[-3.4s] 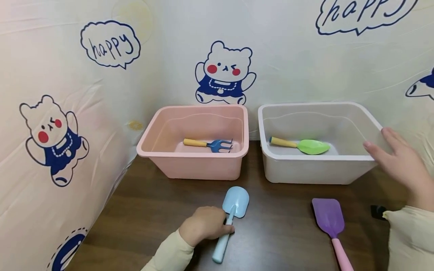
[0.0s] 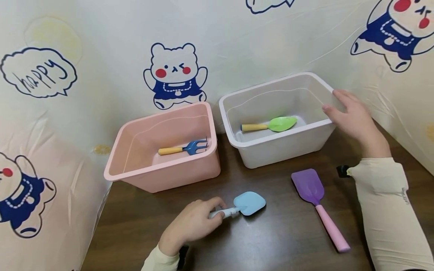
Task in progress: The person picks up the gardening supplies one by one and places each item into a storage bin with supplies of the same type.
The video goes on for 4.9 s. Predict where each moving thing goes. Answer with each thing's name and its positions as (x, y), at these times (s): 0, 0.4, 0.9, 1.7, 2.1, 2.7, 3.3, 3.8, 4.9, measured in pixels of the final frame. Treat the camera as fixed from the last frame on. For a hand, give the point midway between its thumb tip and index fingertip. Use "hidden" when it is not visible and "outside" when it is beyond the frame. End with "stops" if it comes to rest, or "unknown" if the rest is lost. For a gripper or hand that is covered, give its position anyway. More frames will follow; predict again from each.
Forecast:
light blue shovel: (235, 210) (256, 218) (260, 222) (255, 210) (244, 198) (235, 163) (253, 127) (259, 89) (272, 77)
left hand: (218, 213) (238, 223) (236, 227) (228, 216) (217, 206) (208, 176) (222, 135) (230, 96) (247, 78)

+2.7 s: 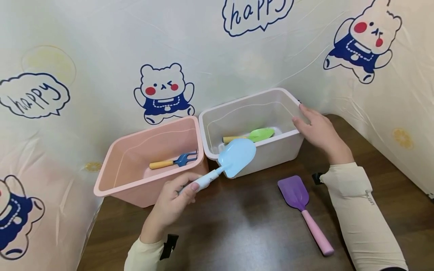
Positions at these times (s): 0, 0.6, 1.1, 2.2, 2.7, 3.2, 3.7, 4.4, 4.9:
light blue shovel: (220, 171) (236, 137) (241, 102) (254, 89) (257, 119) (262, 118) (262, 117) (262, 121) (260, 122)
left hand: (195, 184) (207, 145) (213, 109) (231, 92) (240, 112) (243, 115) (242, 117) (243, 122) (242, 122)

